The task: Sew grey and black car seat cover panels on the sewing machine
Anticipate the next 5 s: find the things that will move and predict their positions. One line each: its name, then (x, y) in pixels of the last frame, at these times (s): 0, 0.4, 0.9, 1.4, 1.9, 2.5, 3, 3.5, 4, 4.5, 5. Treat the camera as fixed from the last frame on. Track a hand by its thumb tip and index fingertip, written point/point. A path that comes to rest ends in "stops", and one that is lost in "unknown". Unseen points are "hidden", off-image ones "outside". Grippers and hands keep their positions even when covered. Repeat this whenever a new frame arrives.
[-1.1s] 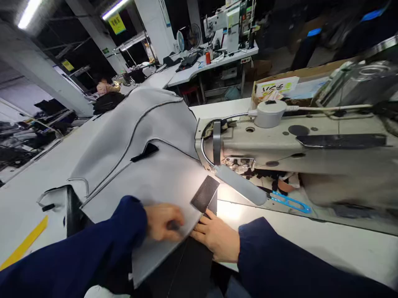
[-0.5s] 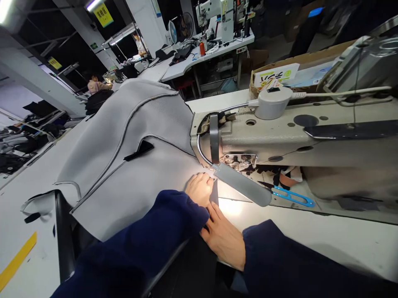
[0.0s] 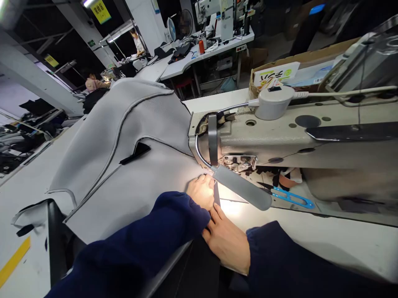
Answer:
grey and black car seat cover: (134, 171) (134, 172) (136, 176) (136, 183) (137, 182) (146, 166) stops
left hand: (211, 193)/(212, 187) (213, 195)/(214, 186) (198, 238)/(203, 205) (202, 232)/(209, 216) (204, 222)/(207, 199) (209, 196)/(209, 193) (196, 219)/(202, 212) (210, 203)/(213, 189) (209, 222)/(217, 208) (199, 223)/(207, 217) (204, 226)/(210, 220)
right hand: (206, 237)/(201, 223) (210, 261)/(200, 246) (203, 267)/(198, 246) (204, 267)/(200, 245) (201, 258)/(194, 239) (204, 222)/(196, 220) (199, 262)/(195, 237) (202, 246)/(198, 236) (199, 249)/(191, 238) (194, 264)/(191, 245) (195, 261)/(193, 243)

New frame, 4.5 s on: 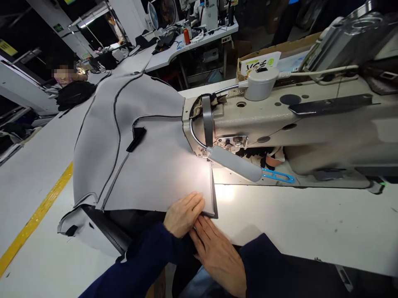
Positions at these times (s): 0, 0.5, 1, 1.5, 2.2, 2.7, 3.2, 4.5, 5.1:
grey and black car seat cover: (138, 157) (136, 158) (138, 154) (140, 146) (141, 137) (141, 136) (144, 141) outside outside
left hand: (197, 207)/(204, 201) (201, 209)/(207, 204) (196, 203)/(207, 197) (198, 185)/(204, 183) (201, 166)/(202, 169) unknown
right hand: (195, 244)/(190, 228) (195, 242)/(192, 226) (193, 227)/(189, 214) (191, 208)/(185, 195) (193, 187)/(189, 178) (193, 182)/(188, 175) (192, 178)/(191, 171) (90, 215)/(96, 210) (52, 236)/outside

